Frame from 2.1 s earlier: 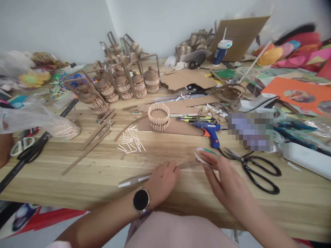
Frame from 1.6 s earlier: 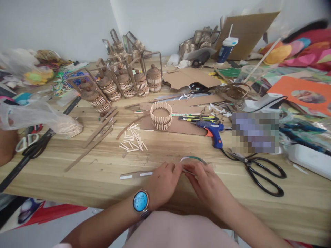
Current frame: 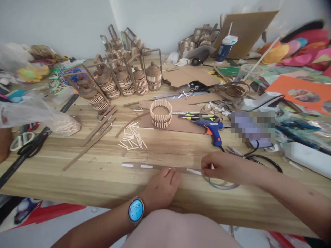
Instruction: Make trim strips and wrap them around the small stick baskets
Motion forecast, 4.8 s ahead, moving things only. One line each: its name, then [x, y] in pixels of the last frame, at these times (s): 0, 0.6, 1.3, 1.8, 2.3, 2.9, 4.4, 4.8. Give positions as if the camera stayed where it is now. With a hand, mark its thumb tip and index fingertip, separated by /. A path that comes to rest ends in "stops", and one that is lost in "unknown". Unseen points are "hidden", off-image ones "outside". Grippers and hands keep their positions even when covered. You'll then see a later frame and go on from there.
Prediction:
brown cardboard strip with tape pieces: [161, 167] [161, 167] [161, 168] [161, 167] [162, 167] [162, 167] [135, 164] [132, 169]
thin roll of double-sided tape: [221, 179] [215, 181] [217, 180] [217, 180] [219, 181] [219, 183] [213, 164] [212, 160]
left hand: [172, 181]/[179, 173] [175, 181]/[180, 173] [176, 181]/[184, 170] [177, 180]/[183, 170] [177, 181]/[182, 171] [176, 180]/[180, 177] [182, 147]/[180, 155] [184, 152]/[182, 159]
right hand: [205, 172]/[207, 177] [195, 171]/[201, 176] [197, 171]/[202, 175] [199, 168]/[200, 173] [199, 168]/[201, 175] [199, 165]/[198, 169] [199, 170]/[193, 163] [193, 173]/[189, 157]

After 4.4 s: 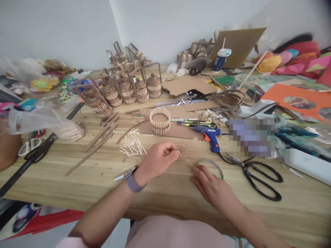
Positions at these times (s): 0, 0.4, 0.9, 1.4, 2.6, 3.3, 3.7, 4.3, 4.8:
brown cardboard strip with tape pieces: [133, 169] [130, 174] [146, 167] [175, 142] [177, 119] [188, 128] [188, 140] [185, 143] [181, 141]
small round stick basket with cardboard base: [160, 118] [160, 118] [160, 118] [160, 118] [161, 118] [174, 155] [175, 159] stops
left hand: [179, 153]/[176, 160] [181, 158]/[179, 165] [186, 172]/[184, 178] [142, 146]/[142, 151] [151, 123]/[155, 123] [163, 163]/[165, 165] [166, 166]/[171, 165] [155, 158]/[160, 156] [151, 136]/[153, 139]
right hand: [197, 176]/[191, 170] [191, 180]/[187, 163] [195, 168]/[193, 172] [217, 138]/[213, 139] [195, 121]/[193, 124] [215, 135]/[212, 137] [212, 149]/[210, 151] stops

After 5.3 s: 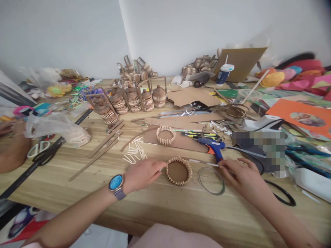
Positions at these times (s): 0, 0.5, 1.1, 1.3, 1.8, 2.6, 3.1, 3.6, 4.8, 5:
left hand: [158, 171]/[166, 167] [170, 185]/[174, 182] [165, 181]/[171, 181] [163, 179]/[169, 180] [171, 188]/[178, 186] [177, 181]/[175, 184] [177, 178]/[176, 182] [182, 178]/[180, 181] [187, 180]/[184, 186] [187, 180]/[183, 185]
right hand: [220, 166]/[219, 168] [222, 169]/[219, 171] [222, 169]/[220, 172] [223, 170]/[221, 171] [228, 176]/[225, 178] [226, 177]/[223, 179] [215, 179]/[212, 182] [197, 183]/[196, 188] [195, 184]/[191, 190] [194, 185]/[191, 188]

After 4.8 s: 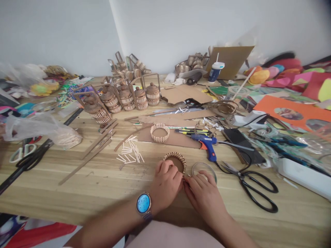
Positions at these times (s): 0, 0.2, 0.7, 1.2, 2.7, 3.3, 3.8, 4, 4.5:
brown cardboard strip with tape pieces: [179, 153] [179, 153] [178, 154] [183, 158] [180, 195] [150, 182] [153, 184] [153, 184] [156, 184]
thin roll of double-sided tape: [204, 173] [204, 173] [204, 173] [204, 173] [204, 173] [200, 170] [205, 178] [208, 186] [215, 205]
small round stick basket with cardboard base: [174, 164] [174, 164] [174, 164] [173, 165] [168, 161] stops
left hand: [181, 176]/[178, 182] [181, 176]/[178, 181] [181, 176]/[178, 180] [176, 177]/[173, 182] [173, 188]/[167, 201] [173, 188]/[170, 190] [189, 190]/[188, 193] [185, 193]/[190, 192] [177, 200]/[180, 196]
right hand: [188, 179]/[185, 185] [188, 180]/[184, 184] [187, 181]/[184, 184] [194, 180]/[191, 183] [193, 189]/[187, 201] [201, 181]/[203, 185] [204, 189]/[199, 190] [207, 192]/[207, 199] [194, 193]/[198, 199]

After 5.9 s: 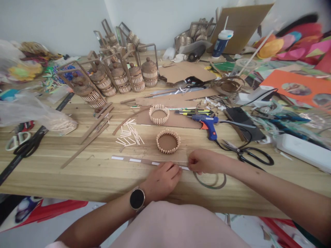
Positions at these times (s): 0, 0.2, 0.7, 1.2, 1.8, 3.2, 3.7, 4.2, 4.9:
brown cardboard strip with tape pieces: [156, 163] [156, 163] [156, 163] [151, 162] [147, 172] [143, 157] stops
thin roll of double-sided tape: [210, 177] [210, 177] [210, 176] [210, 175] hidden [203, 147] stops
left hand: [178, 177]/[181, 170] [178, 177]/[181, 170] [178, 177]/[183, 169] [181, 169]/[182, 168] [189, 164]/[187, 170] [176, 143]/[177, 152] [178, 151]/[182, 157] [178, 153]/[182, 158] [180, 155]/[184, 160]
right hand: [193, 168]/[196, 175] [193, 168]/[196, 175] [193, 168]/[195, 174] [196, 164]/[196, 169] [201, 159]/[204, 168] [233, 135]/[230, 132] unknown

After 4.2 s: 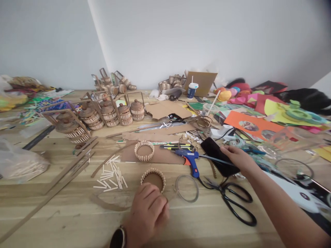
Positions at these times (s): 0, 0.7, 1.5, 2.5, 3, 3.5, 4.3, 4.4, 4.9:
brown cardboard strip with tape pieces: [123, 209] [122, 210] [124, 209] [124, 206] [127, 207] [125, 211] [124, 225] stops
large black-handled scissors: [230, 196] [230, 196] [230, 196] [230, 196] [227, 196] [235, 223] [192, 222] [192, 222] [210, 221]
left hand: [162, 200]/[167, 208] [164, 204]/[168, 211] [163, 202]/[167, 210] [164, 200]/[165, 206] [164, 196]/[168, 194] [166, 188]/[167, 199] [174, 199]/[175, 209] [174, 200]/[175, 210] [179, 202]/[180, 213]
right hand: [221, 146]/[219, 152] [218, 146]/[217, 162] [260, 190]/[241, 208] unknown

